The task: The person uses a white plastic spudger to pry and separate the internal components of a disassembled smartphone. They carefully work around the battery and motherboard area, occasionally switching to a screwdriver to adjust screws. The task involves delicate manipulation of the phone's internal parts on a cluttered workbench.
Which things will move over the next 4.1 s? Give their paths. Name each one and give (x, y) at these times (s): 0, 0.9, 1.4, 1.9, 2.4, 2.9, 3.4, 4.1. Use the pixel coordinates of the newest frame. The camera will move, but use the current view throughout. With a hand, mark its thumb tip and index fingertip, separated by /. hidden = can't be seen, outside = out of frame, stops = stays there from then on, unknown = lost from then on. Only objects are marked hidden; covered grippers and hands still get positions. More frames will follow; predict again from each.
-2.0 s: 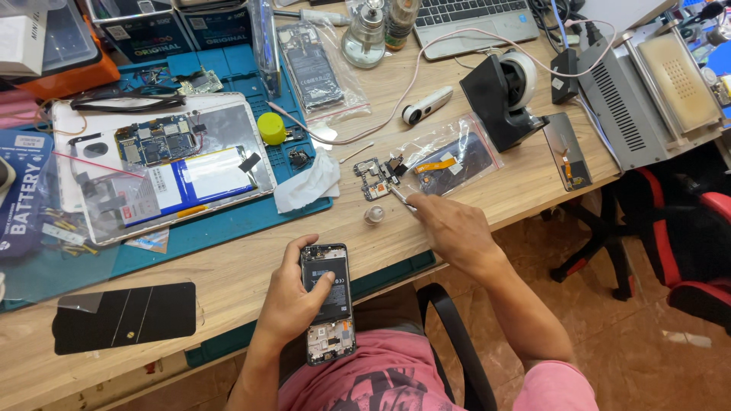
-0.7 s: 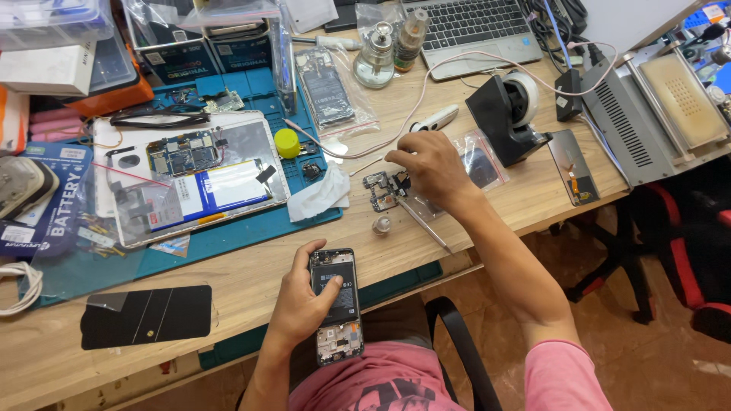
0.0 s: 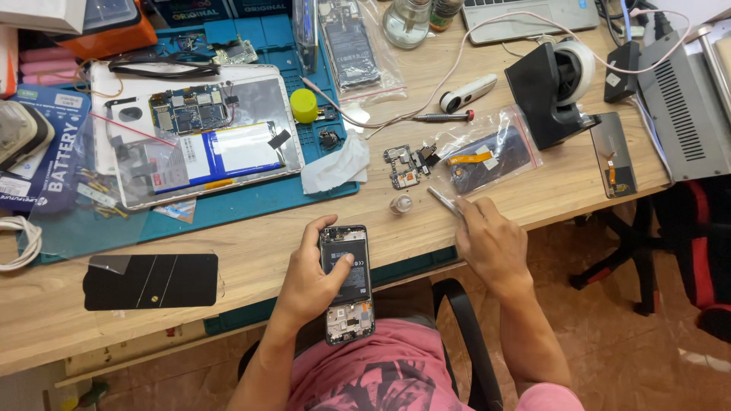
white pen-shaped spudger: (452, 208) (380, 256) (368, 255) (358, 263) (358, 260) (365, 256) (368, 269) (372, 246)
left hand: (352, 264)/(339, 220) (342, 257)/(336, 219) (341, 258)/(338, 221) (340, 257)/(335, 221) (342, 259)/(335, 221) (344, 261)/(341, 224) (345, 262)/(341, 224) (336, 256)/(328, 221)
right hand: (464, 223)/(459, 206) (366, 252)/(363, 245) (363, 250)/(366, 242) (356, 254)/(357, 247) (356, 251)/(357, 246) (361, 251)/(362, 245) (360, 257)/(361, 253) (369, 235)/(371, 230)

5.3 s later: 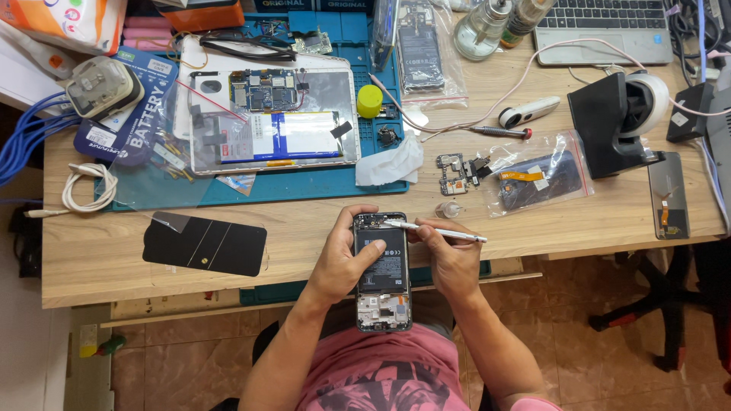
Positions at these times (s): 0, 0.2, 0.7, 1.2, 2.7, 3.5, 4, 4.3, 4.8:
disassembled smartphone: (383, 272) (382, 272) (382, 273) (384, 255) (356, 181) stops
white pen-shaped spudger: (437, 232) (437, 232) (437, 232) (449, 249) (461, 243) (458, 251) (453, 256) (461, 238) (456, 235)
left hand: (383, 248)/(377, 213) (384, 248)/(378, 213) (383, 249)/(378, 213) (371, 235)/(362, 201) (347, 190)/(356, 153) (340, 188)/(351, 148) (342, 189)/(351, 148) (343, 189)/(354, 148) (345, 193)/(366, 159)
right hand: (414, 230)/(415, 222) (413, 231)/(416, 222) (415, 231)/(416, 220) (416, 244)/(421, 232) (438, 231)/(435, 224) (436, 235)/(434, 232) (427, 237)/(427, 233) (436, 227)/(430, 225) (433, 225)/(428, 220)

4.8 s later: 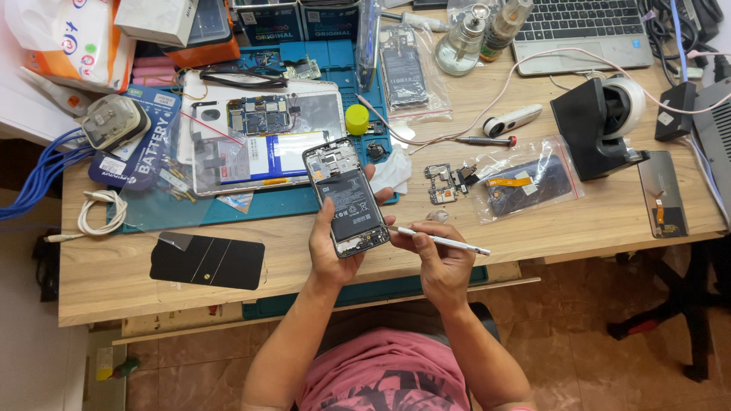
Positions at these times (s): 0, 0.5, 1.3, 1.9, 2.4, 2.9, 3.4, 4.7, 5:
white pen-shaped spudger: (441, 241) (443, 254) (431, 268) (448, 255) (433, 262) (443, 245) (441, 253) (443, 241) (445, 232)
left hand: (334, 205)/(353, 173) (333, 203)/(353, 173) (332, 203)/(339, 164) (330, 200)/(343, 166) (335, 204)/(342, 165) (336, 205)/(343, 166) (336, 206)/(350, 174) (337, 205)/(344, 168) (337, 203)/(351, 169)
right hand: (418, 232)/(414, 227) (421, 240)/(417, 239) (403, 250)/(405, 245) (434, 243)/(427, 240) (408, 245)/(408, 241) (418, 234)/(414, 233) (419, 239)/(416, 236) (415, 233)/(412, 232) (426, 228)/(419, 227)

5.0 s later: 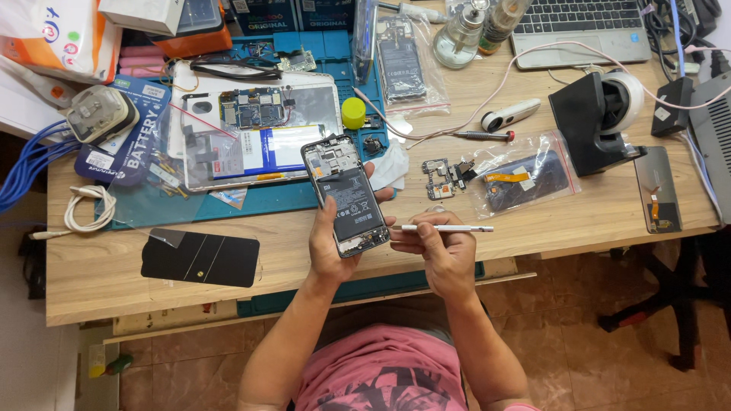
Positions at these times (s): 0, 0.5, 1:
white pen-shaped spudger: (443, 228) (441, 224) (473, 248)
right hand: (424, 224)/(416, 223) (427, 224)/(418, 224) (455, 238)/(438, 237)

